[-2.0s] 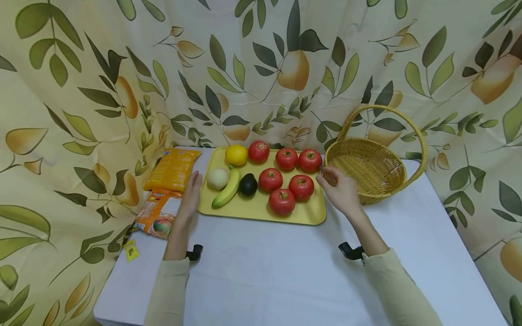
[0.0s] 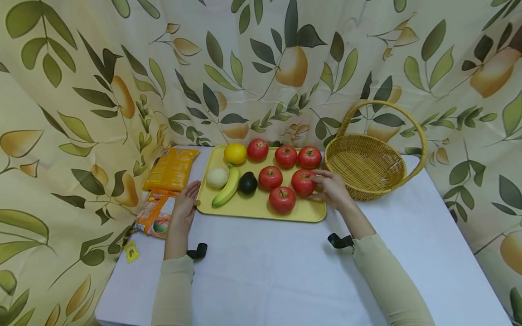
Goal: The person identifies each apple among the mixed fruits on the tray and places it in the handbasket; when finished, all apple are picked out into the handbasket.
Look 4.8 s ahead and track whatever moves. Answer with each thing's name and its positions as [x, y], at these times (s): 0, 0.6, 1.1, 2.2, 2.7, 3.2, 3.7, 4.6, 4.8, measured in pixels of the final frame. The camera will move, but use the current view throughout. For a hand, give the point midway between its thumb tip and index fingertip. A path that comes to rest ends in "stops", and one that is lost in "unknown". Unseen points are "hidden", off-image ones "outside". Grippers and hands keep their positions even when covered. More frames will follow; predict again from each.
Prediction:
red apple: [303, 183] [307, 175] [312, 167] [332, 151] [340, 146] [344, 148] [347, 151] stops
right hand: [320, 174] [324, 166] [330, 158] [349, 143] [357, 138] [359, 141] [363, 146] unknown

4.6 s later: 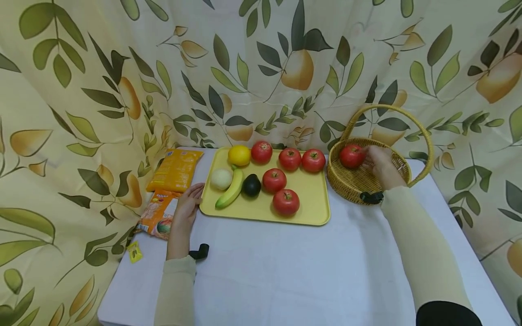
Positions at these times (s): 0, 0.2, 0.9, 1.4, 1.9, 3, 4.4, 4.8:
red apple: [285, 203] [285, 203] [285, 203] [285, 203] [285, 203] [286, 203] [290, 197] [293, 192]

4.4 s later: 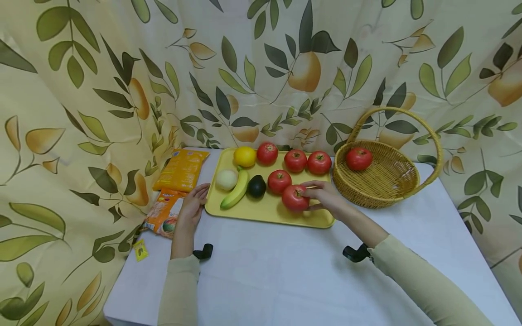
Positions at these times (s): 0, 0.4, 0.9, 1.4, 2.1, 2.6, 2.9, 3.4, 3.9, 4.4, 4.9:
red apple: [295, 198] [298, 194] [303, 188] [312, 178] [328, 168] [337, 160] [345, 156] [351, 157] [351, 163] stops
right hand: [310, 189] [313, 185] [317, 179] [327, 169] [342, 159] [351, 153] [360, 149] [368, 151] [368, 156] [369, 156] [370, 160]

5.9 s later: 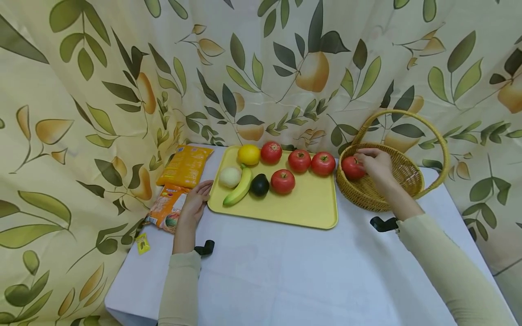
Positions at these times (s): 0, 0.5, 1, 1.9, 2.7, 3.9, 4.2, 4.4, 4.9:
red apple: [282, 182] [282, 182] [282, 182] [282, 182] [282, 183] [287, 176] [290, 173] [294, 172] [304, 168]
right hand: [365, 153] [345, 154] [330, 161] [307, 174] [299, 176] [303, 170] [307, 167] [311, 165] [320, 162]

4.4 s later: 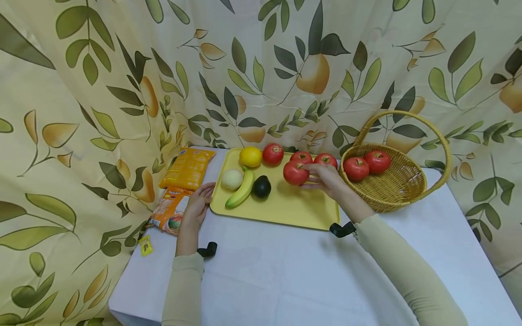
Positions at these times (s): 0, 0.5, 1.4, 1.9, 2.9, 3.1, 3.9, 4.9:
red apple: [295, 173] [306, 170] [328, 166] [341, 166] [353, 167] [356, 168] [364, 178] [358, 175]
right hand: [312, 166] [322, 163] [346, 159] [357, 159] [371, 160] [373, 160] [385, 167] [378, 168]

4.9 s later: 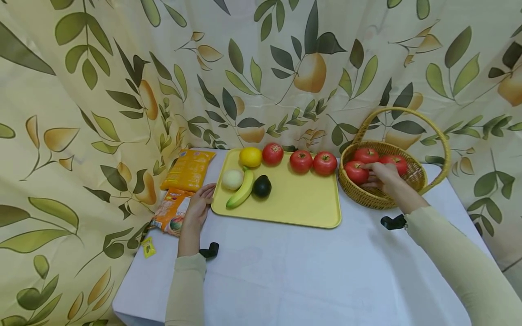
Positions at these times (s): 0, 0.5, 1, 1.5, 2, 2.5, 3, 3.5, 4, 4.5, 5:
red apple: [325, 163] [325, 163] [325, 163] [325, 163] [325, 163] [324, 164] [320, 169] [312, 179] [310, 186] [312, 186] [321, 182]
right hand: [377, 165] [374, 165] [372, 158] [357, 150] [340, 152] [336, 152] [331, 159] [320, 169] [318, 176] [321, 177] [330, 173]

